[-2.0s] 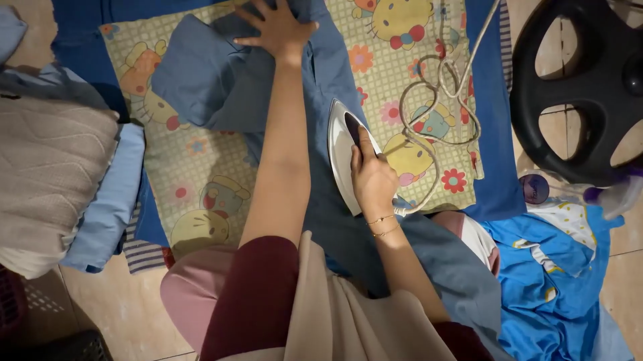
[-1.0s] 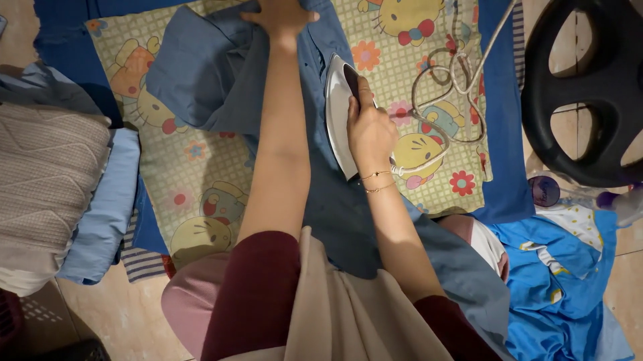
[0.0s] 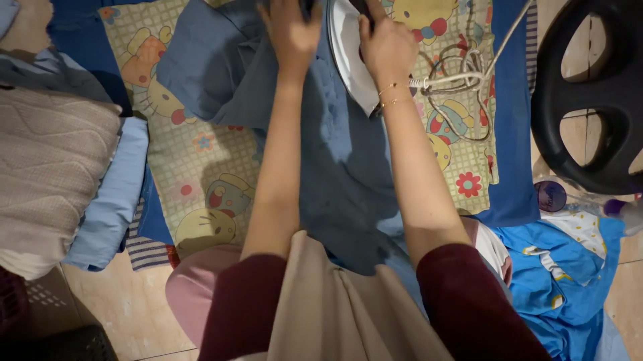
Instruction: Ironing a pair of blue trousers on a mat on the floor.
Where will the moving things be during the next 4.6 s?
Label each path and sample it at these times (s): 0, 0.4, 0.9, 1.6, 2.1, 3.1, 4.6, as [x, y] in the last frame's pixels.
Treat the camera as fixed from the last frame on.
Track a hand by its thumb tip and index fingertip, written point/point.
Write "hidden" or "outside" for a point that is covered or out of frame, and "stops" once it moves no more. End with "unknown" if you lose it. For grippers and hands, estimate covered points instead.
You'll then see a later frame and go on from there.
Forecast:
white and purple iron: [356, 50] [374, 86] [403, 162] [399, 139] [397, 139] [438, 80] [438, 80]
blue trousers: [337, 140] [337, 140] [338, 160] [339, 157] [339, 158] [337, 140] [335, 148]
left hand: [317, 1]/outside [289, 165]/[266, 144] [269, 152]/[266, 153] [268, 151]/[266, 153] [270, 152]/[265, 151] [270, 152]/[265, 154] [280, 163]/[276, 158]
right hand: [363, 16]/outside [378, 60]/[386, 34] [410, 166]/[424, 147] [399, 130]/[422, 120] [396, 129]/[418, 120] [374, 57]/[381, 47] [344, 112]/[349, 107]

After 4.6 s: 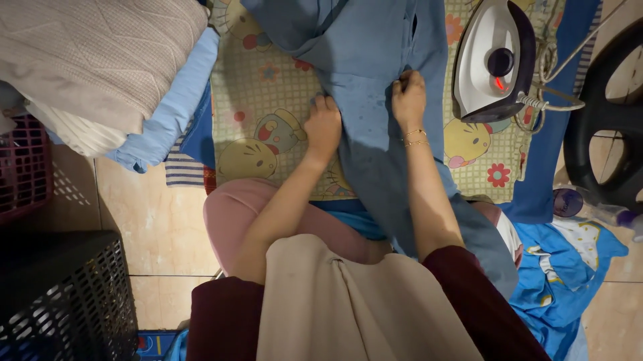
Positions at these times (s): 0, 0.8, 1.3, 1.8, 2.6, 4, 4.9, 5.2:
white and purple iron: [493, 62] [493, 62] [493, 62] [493, 62] [493, 62] [445, 111] [445, 114] [450, 107]
blue trousers: [377, 115] [392, 116] [392, 117] [383, 108] [376, 105] [382, 120] [380, 117] [384, 126]
left hand: [330, 110]/[328, 104] [334, 103]/[329, 104] [332, 56]/[322, 47] [324, 68]/[311, 58] [328, 32]/[304, 10] [328, 116]/[313, 96] [322, 90]/[320, 92] [321, 90]/[321, 95]
right hand: [397, 79]/[404, 75] [360, 118]/[359, 112] [331, 126]/[334, 124] [407, 93]/[412, 89] [432, 4]/outside [471, 108]/[477, 100] [461, 113]/[479, 102] [483, 109]/[485, 101]

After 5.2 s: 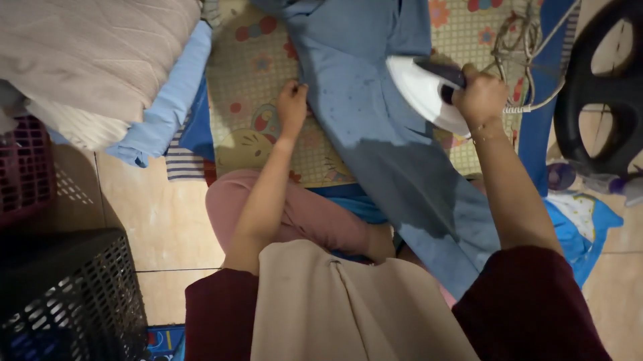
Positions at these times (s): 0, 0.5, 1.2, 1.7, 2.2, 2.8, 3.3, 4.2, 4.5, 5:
white and purple iron: [433, 92] [435, 91] [419, 61] [424, 36] [429, 14] [434, 62] [443, 54] [419, 105] [422, 103] [413, 113]
blue trousers: [370, 115] [370, 108] [365, 96] [364, 91] [370, 92] [377, 96] [386, 91] [368, 98] [367, 96] [364, 92]
left hand: [306, 85]/[306, 89] [305, 85]/[307, 88] [307, 81]/[308, 90] [308, 79]/[308, 86] [310, 84]/[309, 86] [333, 78]/[329, 78] [339, 78]/[338, 81] [318, 75]/[313, 77] [315, 73]/[315, 78] [316, 63]/[306, 60]
right hand: [464, 90]/[464, 81] [461, 91]/[469, 80] [434, 40]/[451, 18] [442, 11]/outside outside [453, 40]/[472, 22] [462, 35]/[483, 17] [434, 93]/[447, 72] [436, 94]/[451, 75] [426, 109]/[440, 85]

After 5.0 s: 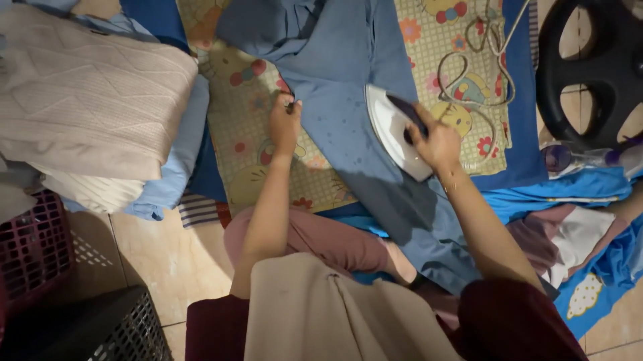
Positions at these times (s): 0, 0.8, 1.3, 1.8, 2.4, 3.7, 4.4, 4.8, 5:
white and purple iron: [399, 130] [400, 131] [399, 122] [405, 134] [383, 137] [347, 127] [310, 111] [314, 113] [352, 141]
left hand: [300, 101]/[291, 100] [295, 100]/[292, 104] [298, 102]/[292, 105] [290, 95]/[292, 97] [295, 100]/[291, 102] [260, 35]/[262, 34] [261, 123]/[247, 108] [265, 110]/[258, 99] [261, 110]/[257, 99]
right hand: [410, 125]/[418, 101] [409, 119]/[417, 99] [406, 108]/[419, 89] [413, 124]/[421, 104] [393, 136]/[393, 114] [353, 124]/[355, 100] [309, 100]/[312, 75] [318, 104]/[321, 78] [359, 138]/[363, 114]

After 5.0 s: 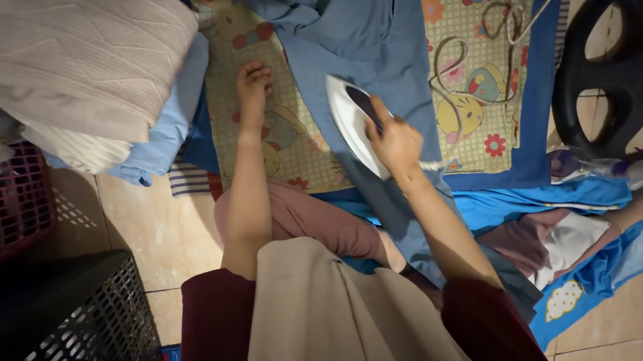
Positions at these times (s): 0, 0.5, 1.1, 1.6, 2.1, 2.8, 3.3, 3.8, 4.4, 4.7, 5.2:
white and purple iron: [361, 123] [386, 124] [362, 120] [326, 91] [323, 92] [354, 115] [388, 131] [402, 88] [409, 93] [413, 95] [406, 63]
left hand: [263, 77]/[260, 65] [264, 76]/[261, 63] [303, 88]/[298, 94] [271, 74]/[273, 72] [262, 73]/[262, 65] [299, 84]/[294, 86] [299, 84]/[294, 87] [298, 82]/[292, 84] [302, 79]/[299, 84] stops
right hand: [368, 121]/[376, 95] [395, 122]/[408, 101] [369, 120]/[376, 94] [330, 80]/[336, 52] [327, 83]/[331, 52] [364, 112]/[371, 86] [398, 130]/[407, 104] [415, 74]/[436, 52] unknown

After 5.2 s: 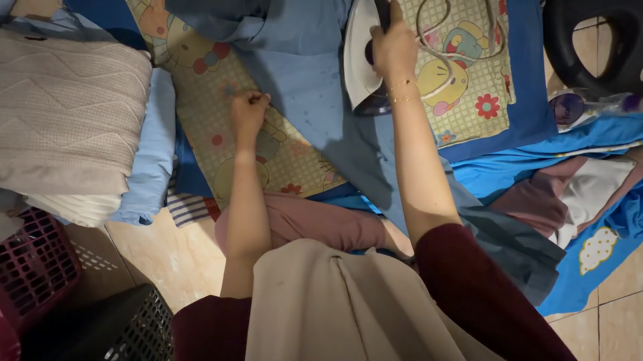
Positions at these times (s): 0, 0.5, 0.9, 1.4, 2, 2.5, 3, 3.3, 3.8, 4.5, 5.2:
white and purple iron: [369, 54] [358, 66] [351, 84] [351, 87] [388, 89] [390, 83] [372, 95] [349, 106] [289, 89] [381, 110] [305, 101]
left hand: [267, 95]/[267, 99] [268, 94]/[268, 98] [267, 96]/[267, 100] [268, 95]/[267, 100] [266, 96]/[264, 98] [265, 97]/[266, 101] [266, 98]/[266, 102] [256, 93]/[258, 95] [223, 90]/[217, 81] [250, 93]/[252, 93] [228, 89]/[231, 88]
right hand: [377, 33]/[391, 6] [365, 45]/[390, 22] [359, 69]/[385, 46] [360, 69]/[386, 47] [397, 79]/[415, 52] [400, 74]/[416, 52] [395, 92]/[396, 83] [370, 102]/[365, 91] [314, 77]/[305, 62] [410, 108]/[409, 101] [332, 93]/[327, 78]

